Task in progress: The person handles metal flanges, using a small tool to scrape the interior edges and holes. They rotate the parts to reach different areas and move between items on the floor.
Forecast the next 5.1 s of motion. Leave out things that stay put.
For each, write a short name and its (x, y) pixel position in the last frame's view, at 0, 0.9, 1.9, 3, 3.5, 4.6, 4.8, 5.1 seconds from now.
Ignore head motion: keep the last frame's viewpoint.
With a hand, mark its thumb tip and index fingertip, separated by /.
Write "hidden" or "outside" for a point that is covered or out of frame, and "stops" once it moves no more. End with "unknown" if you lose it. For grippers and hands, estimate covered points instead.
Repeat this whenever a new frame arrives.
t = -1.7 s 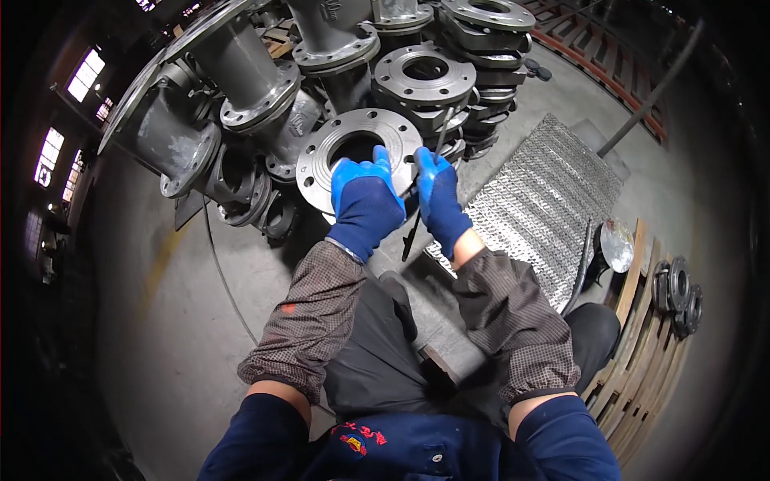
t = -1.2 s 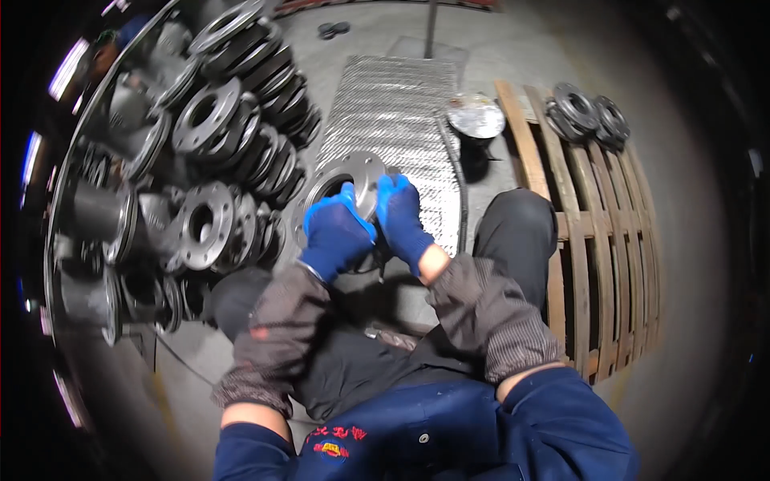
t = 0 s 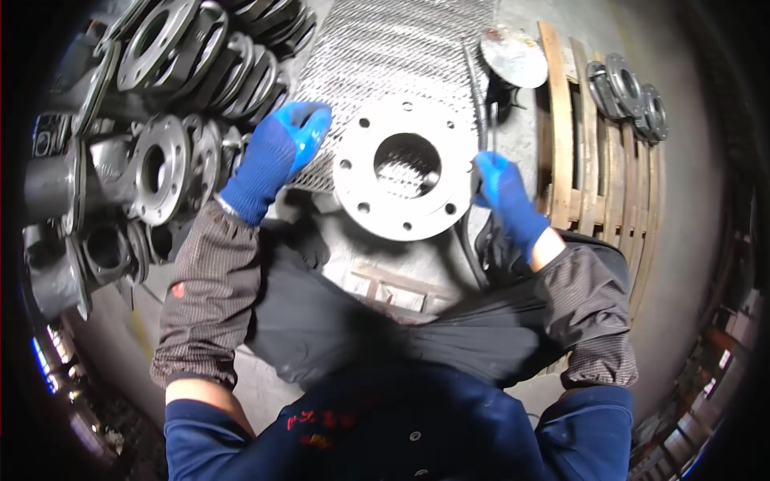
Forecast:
flanged metal valve body: (405, 171) (404, 155) (436, 170) (367, 161) (338, 157) (378, 145) (377, 144) (370, 132)
thin flat metal scraper: (492, 162) (508, 157) (507, 182) (443, 182) (414, 205) (456, 149) (469, 132) (499, 98)
left hand: (326, 115)/(325, 110) (342, 97)/(331, 104) (384, 131)/(379, 119) (305, 153)/(310, 178) (294, 132)/(269, 121) (366, 107)/(353, 91) (372, 108)/(354, 88) (364, 101)/(340, 72)
right hand: (478, 154)/(470, 161) (487, 125)/(477, 132) (500, 151)/(492, 159) (432, 140)/(427, 155) (399, 155)/(395, 179) (448, 148)/(448, 134) (461, 130)/(464, 118) (485, 99)/(504, 97)

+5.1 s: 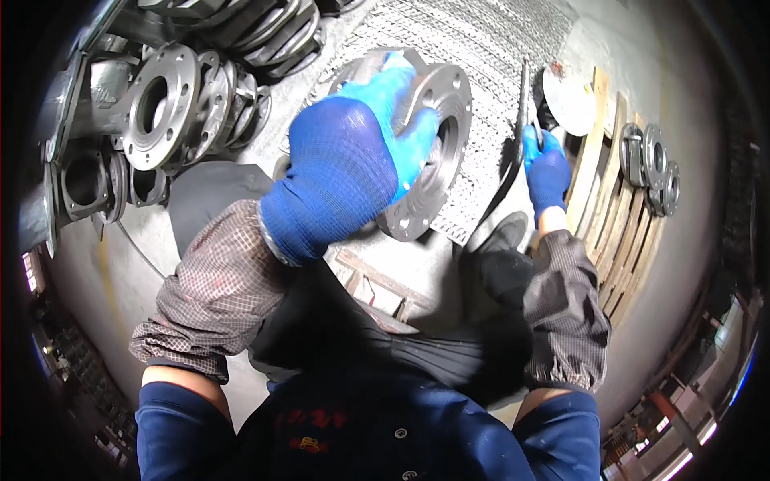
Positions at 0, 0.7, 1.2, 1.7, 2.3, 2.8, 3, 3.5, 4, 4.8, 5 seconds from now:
flanged metal valve body: (415, 144) (406, 149) (393, 145) (393, 149) (412, 150) (421, 153) (423, 157) stops
thin flat metal scraper: (538, 135) (496, 218) (430, 174) (530, 220) (489, 231) (477, 235) (479, 238) (487, 242) (477, 242) (475, 245) (472, 247)
pencil grinder with black hose: (522, 114) (446, 152) (409, 118) (493, 202) (460, 215) (451, 220) (449, 223) (457, 218) (449, 217) stops
left hand: (426, 114)/(408, 69) (433, 91)/(415, 105) (426, 112)/(429, 101) (428, 116)/(423, 103) (407, 121)/(421, 105) (427, 132)/(441, 116) (428, 130)/(443, 116) (412, 122)/(429, 108) (416, 127)/(433, 113) (424, 129)/(439, 115) (428, 130)/(443, 118)
right hand: (525, 132)/(542, 134) (447, 208)/(440, 180) (389, 167)/(405, 171) (507, 210)/(462, 196) (467, 224)/(453, 241) (454, 227)/(443, 238) (451, 229)/(438, 241) (466, 228)/(448, 237) (454, 227)/(439, 237) (459, 225)/(436, 251) (455, 232)/(431, 249)

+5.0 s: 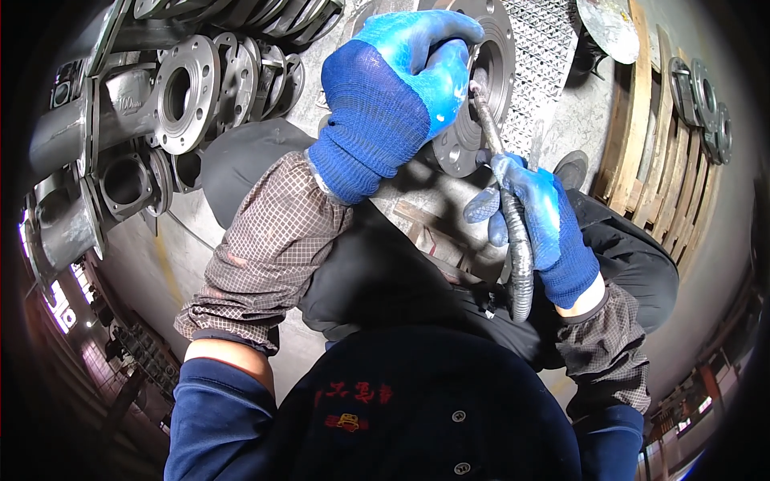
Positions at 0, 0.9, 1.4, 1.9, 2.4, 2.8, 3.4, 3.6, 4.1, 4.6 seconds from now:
flanged metal valve body: (463, 82) (466, 81) (471, 82) (456, 79) (449, 75) (445, 69) (461, 50) (450, 49) (464, 68) (451, 68)
thin flat metal scraper: (531, 180) (520, 211) (513, 229) (553, 128) (509, 94) (583, 129) (499, 163) (485, 133) (594, 16) (561, 103)
pencil grinder with black hose: (498, 153) (497, 153) (498, 154) (515, 114) (496, 121) (571, 121) (461, 115) (448, 92) (580, 11) (569, 25)
left hand: (460, 50)/(473, 37) (452, 48)/(468, 35) (456, 49)/(472, 35) (432, 36)/outside (422, 36)/outside (426, 24)/(439, 16) (459, 20)/(478, 49) (450, 25)/(469, 59) (459, 50)/(475, 39) (461, 49)/(480, 40)
right hand: (510, 164)/(486, 186) (505, 161)/(487, 191) (505, 166)/(480, 205) (533, 126)/(513, 114) (491, 113)/(487, 131) (582, 123)/(553, 105) (475, 100)/(426, 159) (450, 118)/(457, 133) (560, 1)/(580, 17) (545, 104)/(538, 86)

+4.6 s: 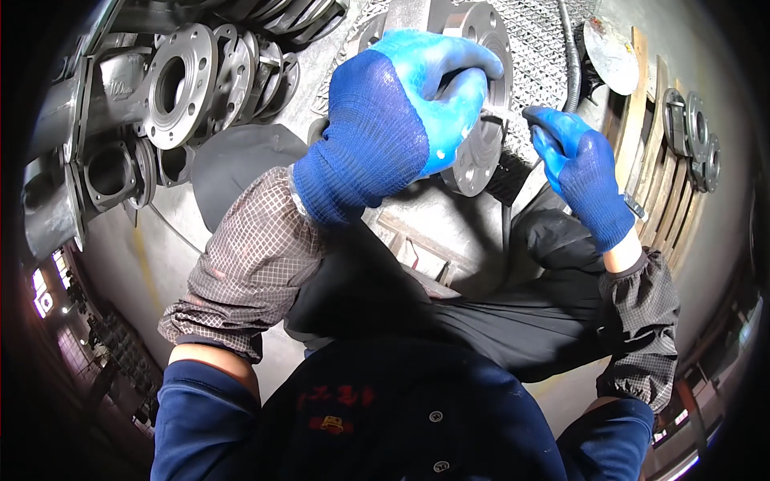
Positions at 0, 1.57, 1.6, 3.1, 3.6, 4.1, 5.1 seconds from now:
thin flat metal scraper: (556, 132) (555, 150) (555, 150) (541, 111) (530, 102) (538, 82) (545, 83)
left hand: (470, 76)/(489, 68) (481, 81)/(500, 72) (481, 82)/(500, 72) (416, 65)/(442, 56) (411, 65)/(436, 58) (421, 67)/(447, 59) (423, 68)/(446, 59)
right hand: (540, 132)/(534, 113) (535, 140)/(517, 118) (536, 140)/(518, 117) (517, 102)/(489, 82) (489, 103)/(485, 95) (480, 102)/(477, 92) (492, 102)/(481, 93)

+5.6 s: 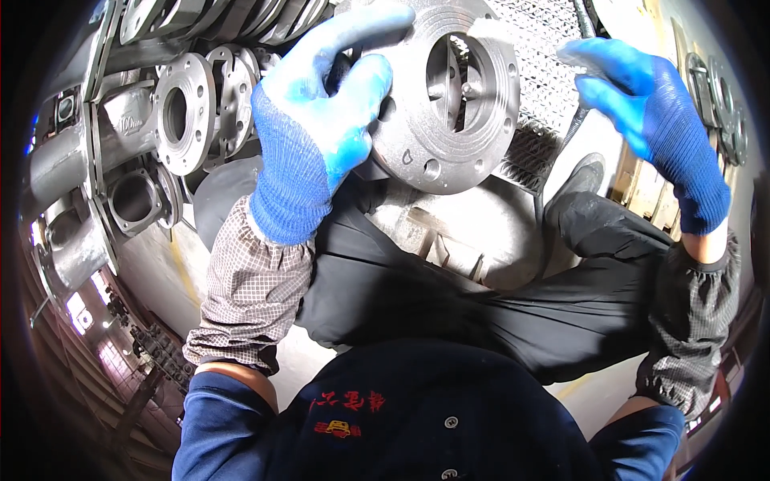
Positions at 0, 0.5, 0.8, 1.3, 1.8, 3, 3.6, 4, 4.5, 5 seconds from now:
flanged metal valve body: (440, 91) (411, 90) (443, 117) (451, 118) (452, 117) (443, 126) (459, 105) (446, 99) (421, 89) (430, 89)
thin flat metal scraper: (584, 60) (525, 104) (543, 163) (546, 161) (543, 160) (549, 143) (583, 94) (539, 70) (565, 111) (511, 126)
left hand: (394, 54)/(412, 24) (326, 61)/(332, 38) (379, 59)/(376, 60) (534, 138)/(498, 140) (528, 94)/(496, 135) (361, 93)/(345, 90) (390, 55)/(371, 96) (427, 95)/(432, 53) (344, 61)/(387, 66) (358, 68)/(388, 63)
right hand: (590, 76)/(567, 54) (515, 63)/(501, 91) (546, 103)/(525, 116) (545, 112)/(529, 126) (539, 128)/(531, 114) (543, 110)/(529, 128) (542, 67)/(533, 62) (497, 54)/(495, 43) (555, 52)/(529, 55) (505, 87)/(476, 82)

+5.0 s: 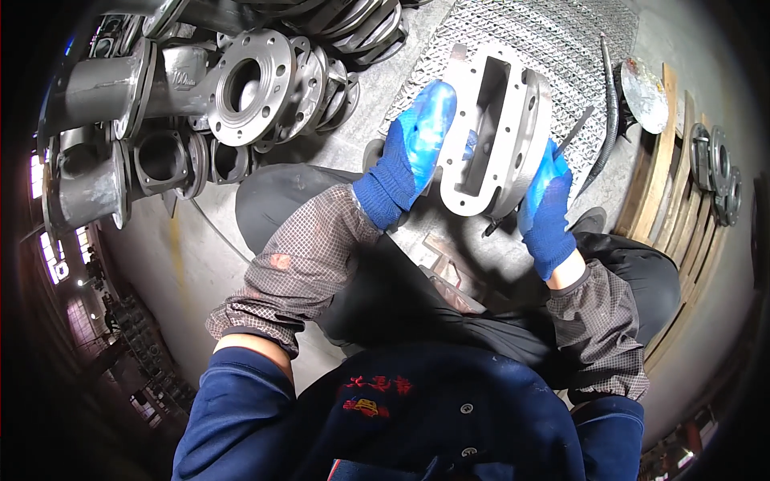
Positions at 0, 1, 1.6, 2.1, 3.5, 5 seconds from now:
flanged metal valve body: (487, 130) (483, 140) (469, 159) (476, 165) (482, 147) (534, 156)
thin flat metal scraper: (541, 171) (549, 162) (546, 170) (550, 184) (558, 182) (576, 197)
left hand: (441, 99)/(458, 101) (457, 89)/(464, 63) (401, 115)/(434, 119) (441, 162)/(436, 141) (437, 161)/(434, 159) (568, 119)/(546, 109)
right hand: (542, 140)/(520, 132) (528, 140)/(523, 131) (533, 148)/(511, 147) (530, 181)/(523, 150) (544, 175)/(535, 148) (555, 184)/(563, 172)

